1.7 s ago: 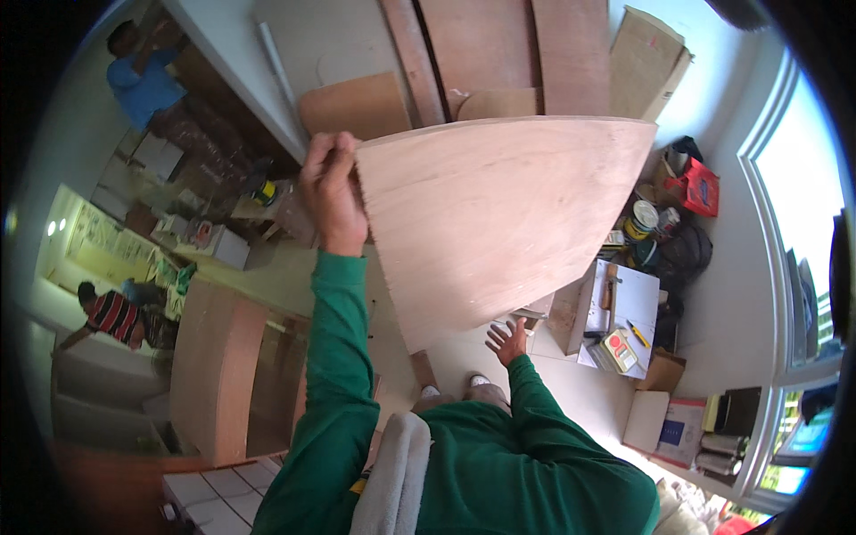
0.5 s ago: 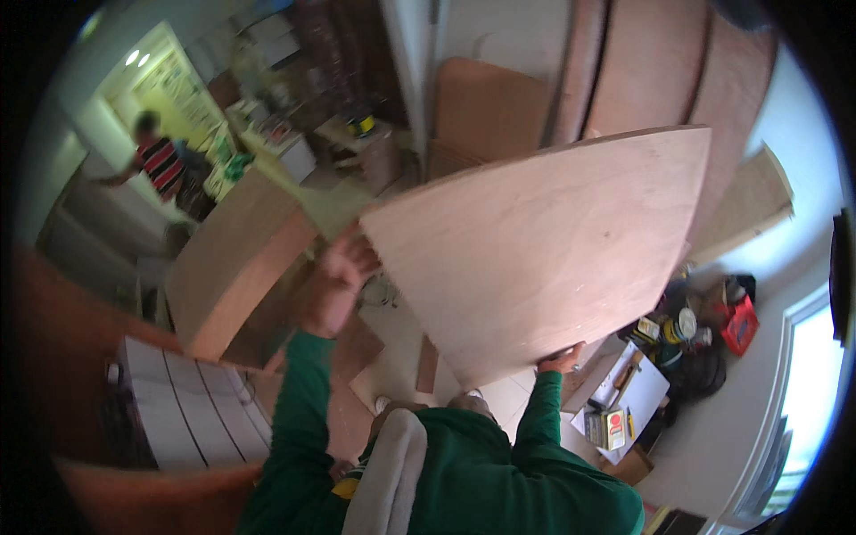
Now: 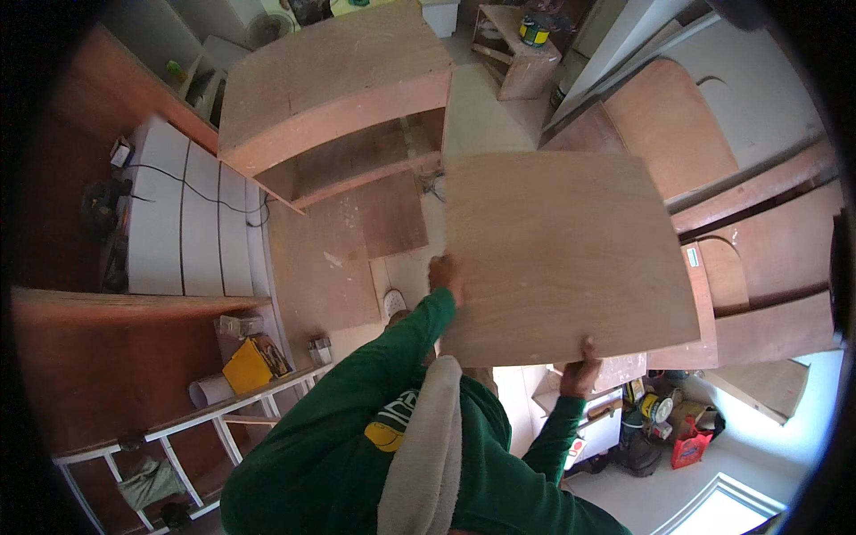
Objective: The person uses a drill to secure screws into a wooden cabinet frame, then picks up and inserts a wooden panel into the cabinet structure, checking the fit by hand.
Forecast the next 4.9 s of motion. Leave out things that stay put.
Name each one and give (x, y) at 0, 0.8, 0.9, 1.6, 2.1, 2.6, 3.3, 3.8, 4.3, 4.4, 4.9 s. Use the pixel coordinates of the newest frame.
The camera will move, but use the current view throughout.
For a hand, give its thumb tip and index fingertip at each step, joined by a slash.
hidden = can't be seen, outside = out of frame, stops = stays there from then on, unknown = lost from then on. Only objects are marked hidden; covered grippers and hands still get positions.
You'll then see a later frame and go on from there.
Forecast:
light plywood panel: (562, 258) (364, 191) (362, 187) (349, 155) (357, 146) (359, 137) (360, 135) (364, 133) (359, 137) (356, 137) (363, 132)
left hand: (425, 249)/(427, 257) (279, 233)/(284, 237) (278, 232)/(288, 239) (284, 199)/(288, 198) (290, 188)/(292, 183) (303, 183)/(303, 181) (306, 185)/(308, 182) (310, 185)/(312, 184) (297, 180)/(295, 181) (286, 176)/(283, 176) (295, 171)/(295, 174)
right hand: (576, 335)/(580, 322) (394, 223)/(396, 225) (393, 218)/(396, 221) (348, 169)/(349, 175) (347, 162)/(350, 160) (356, 161)/(360, 162) (362, 158)/(365, 157) (370, 162)/(369, 167) (407, 158)/(412, 159) (419, 151)/(432, 147) (423, 152)/(433, 145)

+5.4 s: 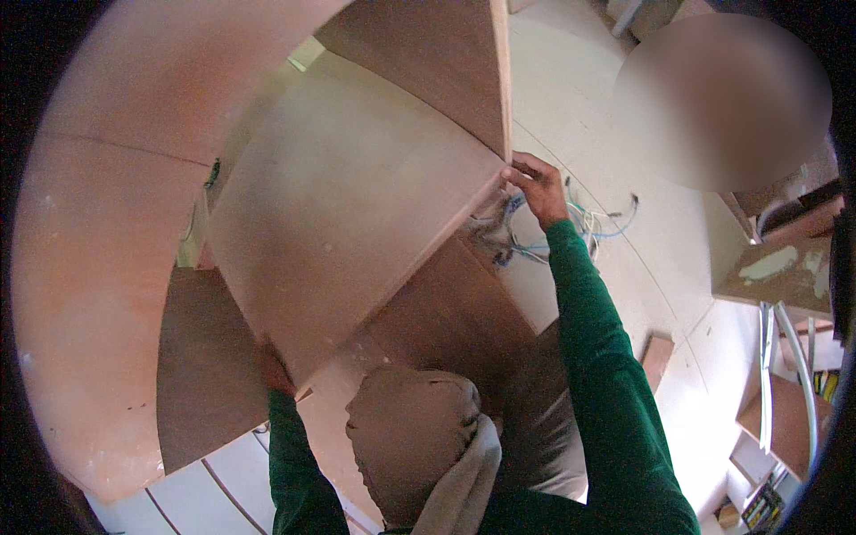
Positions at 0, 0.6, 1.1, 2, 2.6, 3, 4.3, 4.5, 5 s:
light plywood panel: (337, 201) (349, 209) (323, 240) (346, 203) (344, 210) (333, 229) (315, 242) (335, 223) (327, 211)
left hand: (268, 337)/(278, 330) (275, 337)/(281, 328) (261, 344)/(263, 338) (280, 328)/(267, 317) (269, 330)/(270, 324) (315, 372)/(297, 358) (268, 346)/(266, 341) (293, 334)/(279, 328) (280, 341)/(265, 332)
right hand: (509, 173)/(508, 157) (516, 170)/(517, 167) (501, 163)/(502, 157) (515, 165)/(518, 162) (506, 169)/(517, 149) (532, 162)/(536, 153) (471, 186)/(452, 166) (482, 190)/(476, 164) (462, 182)/(487, 170)

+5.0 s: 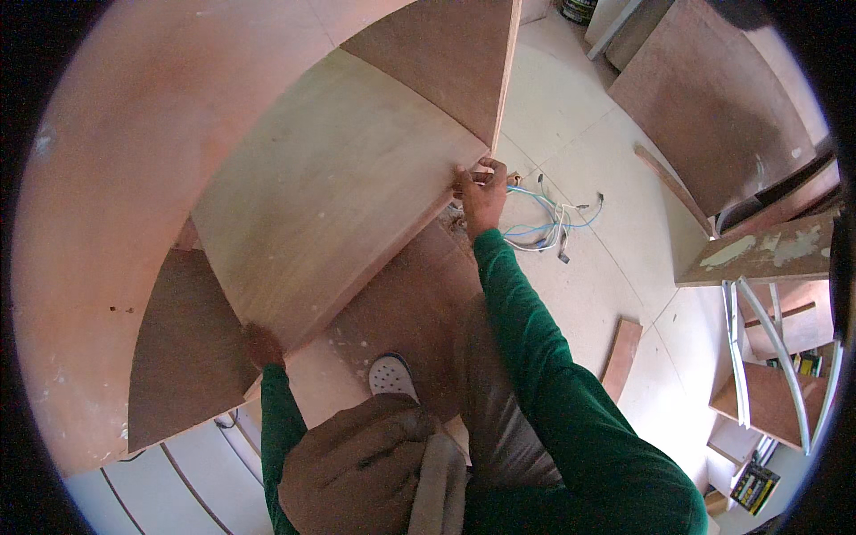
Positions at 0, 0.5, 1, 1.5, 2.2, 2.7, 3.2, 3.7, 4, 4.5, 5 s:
light plywood panel: (332, 194) (349, 201) (351, 193) (339, 208) (317, 232) (299, 256) (282, 270) (274, 266) (266, 277) (277, 271) (274, 274)
left hand: (264, 329)/(250, 319) (273, 324)/(261, 318) (276, 320)/(271, 315) (285, 319)/(272, 315) (279, 330)/(267, 330) (258, 357)/(257, 361) (272, 402)/(253, 398) (266, 393)/(259, 389) stops
right hand: (460, 170)/(481, 163) (470, 173)/(503, 155) (479, 176)/(509, 154) (480, 172)/(505, 153) (486, 171)/(496, 157) (453, 189)/(460, 186) (386, 125)/(389, 114) (384, 144)/(372, 128) (374, 146)/(353, 139) (391, 133)/(368, 125) (363, 142)/(370, 120)

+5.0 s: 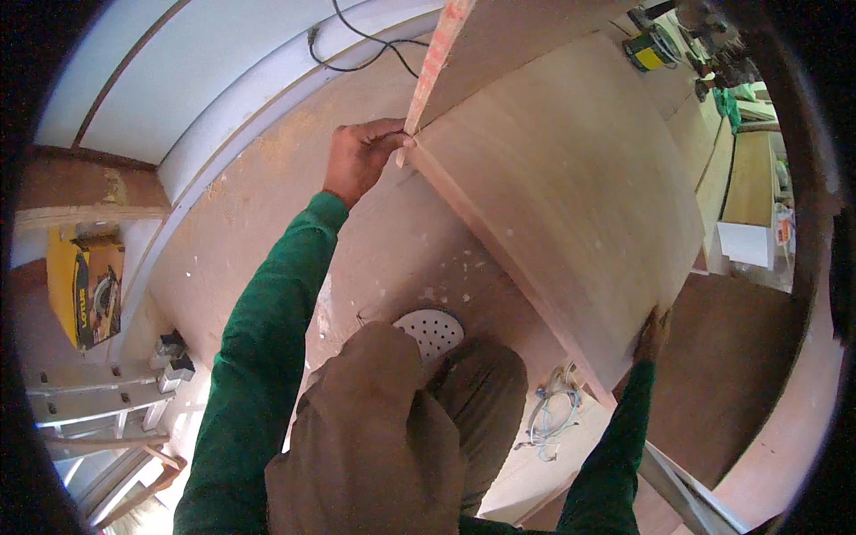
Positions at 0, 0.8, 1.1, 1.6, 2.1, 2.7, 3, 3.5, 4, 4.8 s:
light plywood panel: (582, 194) (587, 188) (583, 196) (574, 224) (586, 199) (587, 194) (580, 189) (578, 187) (577, 192) (584, 185)
left hand: (405, 140)/(409, 125) (440, 142)/(435, 127) (411, 156)/(420, 132) (383, 134)/(384, 125) (404, 146)/(404, 141) (416, 150)/(417, 130) (424, 162)/(409, 128) (449, 153)/(415, 132) (451, 152)/(418, 128) (448, 154)/(411, 128)
right hand: (659, 306)/(667, 302) (659, 323)/(650, 311) (659, 325)/(648, 311) (598, 381)/(618, 368) (598, 399)/(611, 384) (604, 396)/(613, 383) (604, 391)/(620, 380) (601, 387)/(616, 384) (603, 388)/(617, 381) (663, 324)/(649, 311)

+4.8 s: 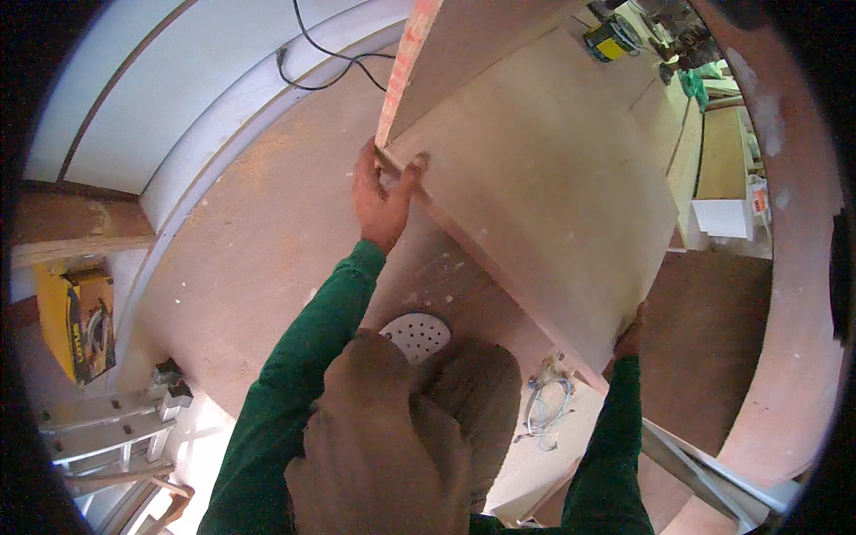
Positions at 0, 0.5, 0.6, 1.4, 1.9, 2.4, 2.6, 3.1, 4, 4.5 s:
light plywood panel: (551, 181) (557, 198) (551, 198) (546, 199) (582, 225) (575, 227) (571, 217) (584, 213) (555, 208) (555, 208)
left hand: (418, 164)/(381, 142) (422, 161)/(402, 166) (395, 156)/(384, 157) (378, 127)/(366, 145) (595, 425)/(612, 412) (523, 465)/(561, 454) (511, 465)/(539, 450) (547, 464)/(557, 453) (525, 481)/(535, 473) (533, 468)/(538, 458)
right hand: (643, 306)/(628, 295) (628, 323)/(640, 310) (623, 304)/(631, 295) (592, 345)/(587, 344) (596, 350)/(610, 337) (601, 355)/(617, 341) (600, 356)/(616, 343) (612, 360)/(630, 348) (594, 276)/(616, 250) (581, 262)/(598, 238)

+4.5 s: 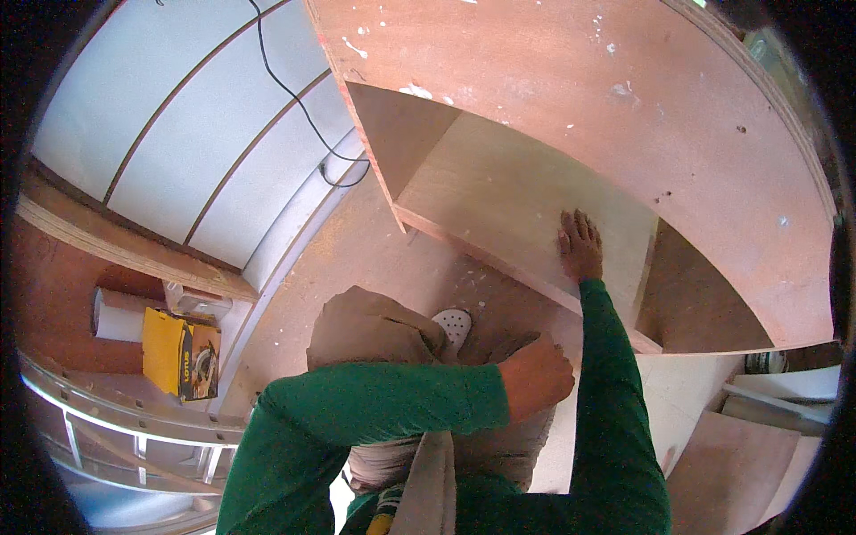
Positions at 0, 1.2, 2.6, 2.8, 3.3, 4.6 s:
left hand: (547, 387)/(552, 379) (531, 383)/(560, 364) (521, 376)/(539, 369) (526, 382)/(547, 373) (538, 396)/(559, 383) (554, 378)/(556, 370)

